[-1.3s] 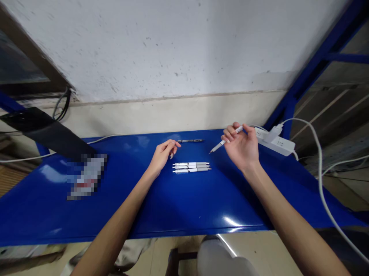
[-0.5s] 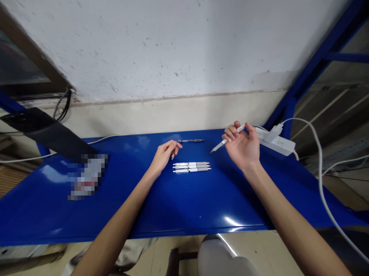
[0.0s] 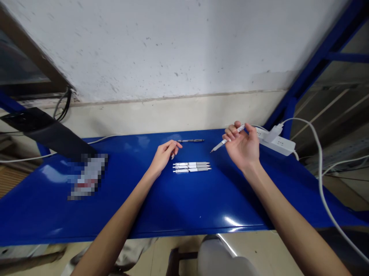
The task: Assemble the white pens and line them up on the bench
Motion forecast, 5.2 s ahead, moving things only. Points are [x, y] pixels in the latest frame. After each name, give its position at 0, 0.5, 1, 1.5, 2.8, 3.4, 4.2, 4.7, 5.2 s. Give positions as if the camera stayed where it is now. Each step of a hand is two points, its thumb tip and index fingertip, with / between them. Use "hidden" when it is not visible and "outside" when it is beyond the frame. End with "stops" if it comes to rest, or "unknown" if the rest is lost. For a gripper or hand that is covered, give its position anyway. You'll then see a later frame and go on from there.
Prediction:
white pen: [228, 138] [227, 139] [229, 137] [198, 150] [190, 160] stops
dark translucent pen: [191, 141] [191, 141] [191, 141] [191, 141] [191, 141] [191, 141] [195, 142] [197, 144] [197, 147]
left hand: [178, 141]/[181, 149] [178, 142]/[181, 149] [178, 142]/[182, 149] [190, 156]/[191, 143] [182, 161]/[183, 161] [177, 150]/[181, 148] [186, 142]/[188, 144] [194, 145]/[196, 145] [191, 147]/[193, 150]
right hand: [244, 122]/[243, 126] [246, 119]/[241, 128] [246, 120]/[239, 129] [199, 151]/[195, 146] [200, 158]/[199, 160] [199, 154]/[198, 159] [207, 144]/[202, 141] [204, 145]/[202, 151] [205, 145]/[203, 154]

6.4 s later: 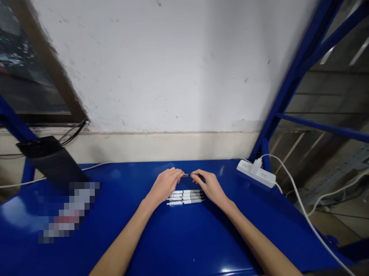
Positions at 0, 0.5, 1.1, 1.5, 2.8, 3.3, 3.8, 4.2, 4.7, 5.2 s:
dark translucent pen: [187, 176] [188, 176] [188, 177] [189, 176] [191, 170] [189, 172] [183, 171] [177, 168] [179, 171] [181, 172]
left hand: [179, 175]/[180, 183] [182, 177]/[182, 184] [184, 176]/[183, 184] [184, 177]/[184, 185] [183, 174]/[188, 172] [184, 174]/[189, 174] [182, 173]/[187, 169] [179, 170]/[183, 166] [179, 174]/[185, 171] [181, 174]/[186, 172]
right hand: [192, 177]/[190, 179] [192, 178]/[190, 174] [192, 178]/[190, 175] [194, 176]/[193, 175] [204, 167]/[203, 167] [198, 171]/[197, 176] [203, 167]/[202, 176] [206, 166]/[205, 171] [204, 167]/[203, 166] [205, 167]/[203, 167]

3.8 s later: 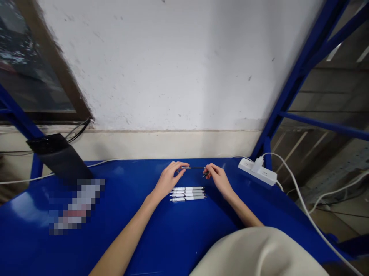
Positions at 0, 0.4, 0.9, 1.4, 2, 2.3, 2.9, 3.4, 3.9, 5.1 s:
thin ink refill: [197, 168] [198, 164] [196, 164] [196, 163] [198, 162] [198, 163] [205, 160] [208, 159] [204, 159] [201, 164]
left hand: [186, 170]/[190, 167] [182, 167]/[186, 164] [183, 171]/[188, 168] [185, 171]/[190, 169] [184, 170]/[190, 169] [186, 171]/[191, 169] [188, 174]/[191, 173] [189, 174]/[192, 175] [186, 170]/[189, 167] [183, 166]/[183, 164]
right hand: [206, 164]/[205, 173] [210, 163]/[208, 169] [207, 164]/[206, 164] [208, 165]/[206, 164] [210, 162]/[208, 167] [211, 161]/[209, 167] [217, 158]/[213, 167] [217, 158]/[214, 166] [214, 161]/[211, 164] [214, 160]/[213, 168]

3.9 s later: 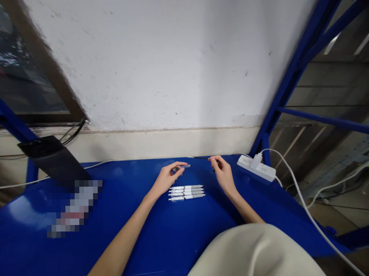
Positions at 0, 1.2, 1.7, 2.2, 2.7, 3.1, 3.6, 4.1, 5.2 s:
dark translucent pen: [182, 167] [180, 162] [182, 164] [183, 165] [187, 167] [184, 165] [184, 165] [185, 166] [191, 172]
thin ink refill: [202, 157] [199, 162] [200, 162] [197, 163] [196, 167] [196, 163] [197, 163] [197, 164] hidden
right hand: [212, 158]/[209, 162] [212, 157]/[211, 166] [215, 156]/[213, 169] [207, 162]/[206, 165] [202, 165]/[201, 171] [212, 161]/[211, 159] [211, 160]/[210, 159] [210, 160]/[210, 159] [203, 165]/[199, 167]

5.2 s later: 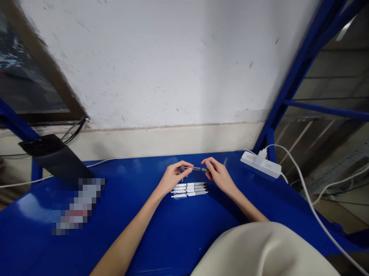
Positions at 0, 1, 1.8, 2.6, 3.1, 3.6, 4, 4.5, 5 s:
dark translucent pen: [194, 169] [194, 168] [193, 166] [207, 170] [216, 166] stops
left hand: [192, 169]/[193, 168] [192, 170]/[193, 168] [190, 166]/[190, 166] [191, 164]/[196, 171] [181, 160]/[185, 167] stops
right hand: [206, 162]/[202, 164] [206, 161]/[203, 162] [203, 163]/[198, 167] [212, 155]/[208, 158] [225, 151]/[224, 156] [231, 150]/[231, 153] [230, 150]/[229, 152] [232, 150]/[231, 152] [230, 152]/[230, 153]

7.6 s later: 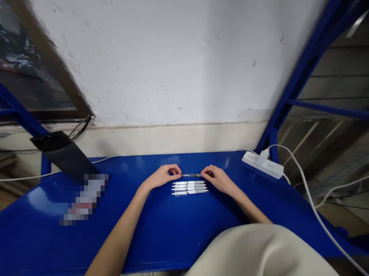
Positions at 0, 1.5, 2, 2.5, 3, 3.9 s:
white pen: [190, 182] [189, 184] [188, 184] [190, 183] [191, 163] [191, 163]
dark translucent pen: [191, 176] [189, 180] [188, 181] [190, 180] [191, 161] [190, 160]
bunch of three white pens: [190, 189] [189, 190] [188, 191] [190, 189] [192, 167] [191, 167]
left hand: [181, 175]/[181, 176] [176, 170]/[181, 166] [176, 169]/[181, 166] [173, 169]/[178, 166] [180, 151]/[184, 152] [167, 162]/[170, 163]
right hand: [202, 173]/[201, 177] [201, 173]/[196, 169] [202, 173]/[196, 169] [204, 171]/[200, 166] [201, 154]/[198, 151] [213, 157]/[209, 156]

